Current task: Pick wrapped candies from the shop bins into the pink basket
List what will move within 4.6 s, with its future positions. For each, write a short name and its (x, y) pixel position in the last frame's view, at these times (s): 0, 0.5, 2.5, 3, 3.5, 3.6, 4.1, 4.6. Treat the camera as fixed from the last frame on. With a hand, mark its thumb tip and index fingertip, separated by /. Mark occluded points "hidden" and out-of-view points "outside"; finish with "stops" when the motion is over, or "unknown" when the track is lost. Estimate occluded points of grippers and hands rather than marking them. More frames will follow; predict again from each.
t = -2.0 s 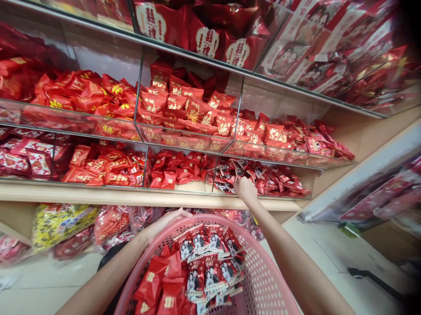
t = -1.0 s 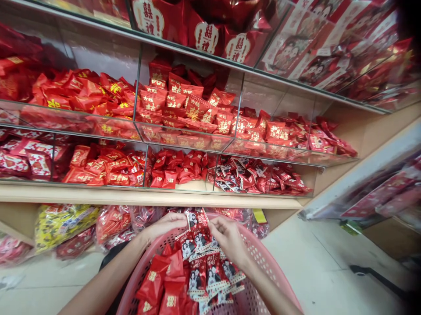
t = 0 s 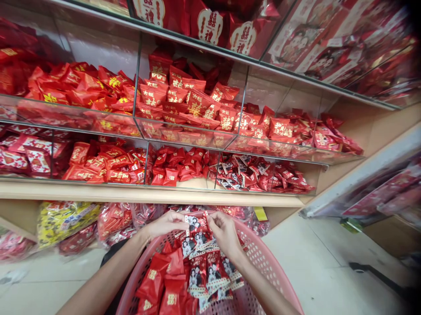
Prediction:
red couple-print candy packet: hidden hidden hidden hidden hidden (232, 169) (210, 265) (199, 276)
left hand: (190, 227)/(188, 234) (190, 222)/(188, 230) (186, 209)/(189, 222) stops
right hand: (208, 216)/(210, 226) (207, 218)/(207, 224) (230, 167)/(232, 172) (222, 162)/(228, 168) unknown

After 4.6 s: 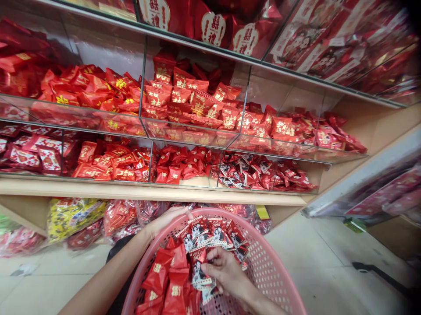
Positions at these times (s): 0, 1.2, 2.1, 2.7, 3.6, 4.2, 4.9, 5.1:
pink plastic basket: (214, 271) (212, 259) (211, 262) (213, 266) stops
red couple-print candy packet: hidden hidden (198, 204) (193, 220) (197, 224) (195, 224) (223, 217) (237, 225)
right hand: (201, 263)/(210, 261) (250, 178)/(244, 171) (210, 207)/(208, 210) (200, 221)/(203, 220) (204, 217)/(209, 226) (202, 216)/(207, 223) (225, 212)/(228, 221) (240, 219)/(243, 228)

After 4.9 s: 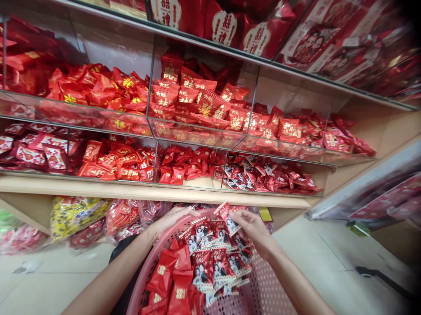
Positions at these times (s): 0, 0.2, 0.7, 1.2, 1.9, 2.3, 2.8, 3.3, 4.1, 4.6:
pink plastic basket: (216, 271) (216, 269) (215, 268) (215, 264) (216, 259) (214, 254) (203, 250) (201, 253) (201, 278) (198, 270)
red couple-print candy packet: (228, 219) (242, 227) (238, 225) (222, 229) (214, 227) hidden hidden hidden hidden hidden
red couple-print candy packet: hidden hidden hidden hidden hidden hidden hidden hidden (234, 224) (219, 231)
left hand: (192, 208)/(200, 215) (192, 207)/(200, 215) (192, 209)/(200, 217) (192, 210)/(199, 217) (191, 211)/(198, 214) (190, 217)/(196, 213) (182, 218)/(189, 213) (178, 219)/(186, 213) (176, 222)/(186, 215) (176, 221)/(186, 216)
right hand: (230, 213)/(233, 222) (245, 221)/(248, 230) (242, 222)/(245, 224) (224, 222)/(230, 226) (219, 222)/(222, 221) (271, 242)/(271, 232) (276, 207)/(276, 200) (274, 162)/(273, 165) (242, 221)/(244, 229) (225, 232)/(227, 245)

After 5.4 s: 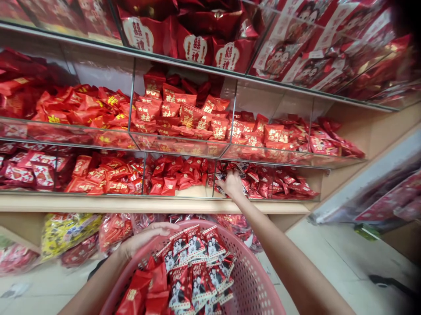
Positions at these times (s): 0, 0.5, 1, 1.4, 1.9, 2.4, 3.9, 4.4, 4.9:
pink plastic basket: (191, 278) (192, 294) (195, 304) (194, 306) (192, 306) (193, 307) (190, 290) (190, 277) (192, 278)
red couple-print candy packet: hidden hidden hidden (231, 174) (246, 206) (222, 279) hidden hidden hidden
right hand: (217, 181)/(226, 173) (217, 182)/(226, 172) (218, 182)/(226, 175) (229, 179)/(229, 176) (250, 214)/(248, 206) (234, 295)/(222, 289) outside/(215, 289) (226, 188)/(225, 184) (229, 180)/(233, 183)

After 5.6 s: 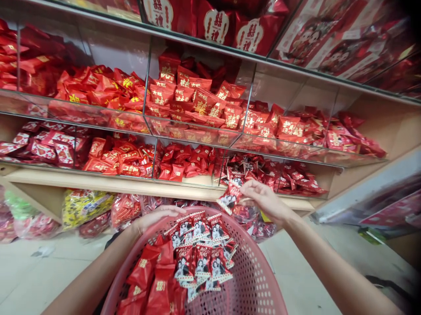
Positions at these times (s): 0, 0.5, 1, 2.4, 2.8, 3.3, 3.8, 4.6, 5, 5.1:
pink plastic basket: (194, 270) (194, 272) (194, 273) (194, 271) (192, 266) (191, 259) (191, 257) (189, 261) stops
red couple-print candy packet: (230, 198) (219, 264) (217, 263) (215, 266) (216, 255) hidden hidden hidden hidden hidden
red couple-print candy packet: hidden hidden hidden hidden hidden hidden (244, 169) (184, 216) stops
left hand: (177, 216)/(185, 213) (176, 216)/(185, 212) (176, 216)/(185, 213) (176, 216)/(185, 212) (176, 216)/(184, 213) (174, 216)/(182, 213) (175, 215)/(183, 213) (177, 219)/(176, 222) (177, 220)/(173, 224) (177, 219)/(172, 223)
right hand: (242, 190)/(243, 191) (219, 244)/(226, 246) (219, 243)/(220, 251) (223, 279)/(213, 251) (217, 277)/(219, 251) (227, 176)/(232, 176) (249, 168)/(246, 175) (194, 209)/(195, 218) (187, 199)/(190, 211) (187, 198)/(190, 210)

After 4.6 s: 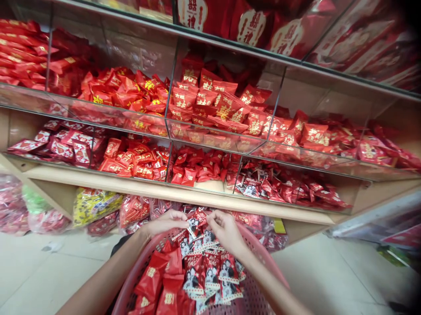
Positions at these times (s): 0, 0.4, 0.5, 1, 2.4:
pink plastic basket: (203, 273) (202, 274) (202, 275) (206, 280) (206, 284)
red couple-print candy packet: (197, 223) (195, 223) (195, 223) (196, 218) (214, 260)
right hand: (208, 217)/(208, 226) (201, 205)/(203, 218) (201, 204)/(204, 217) (202, 216)/(201, 222) (226, 253)/(219, 258)

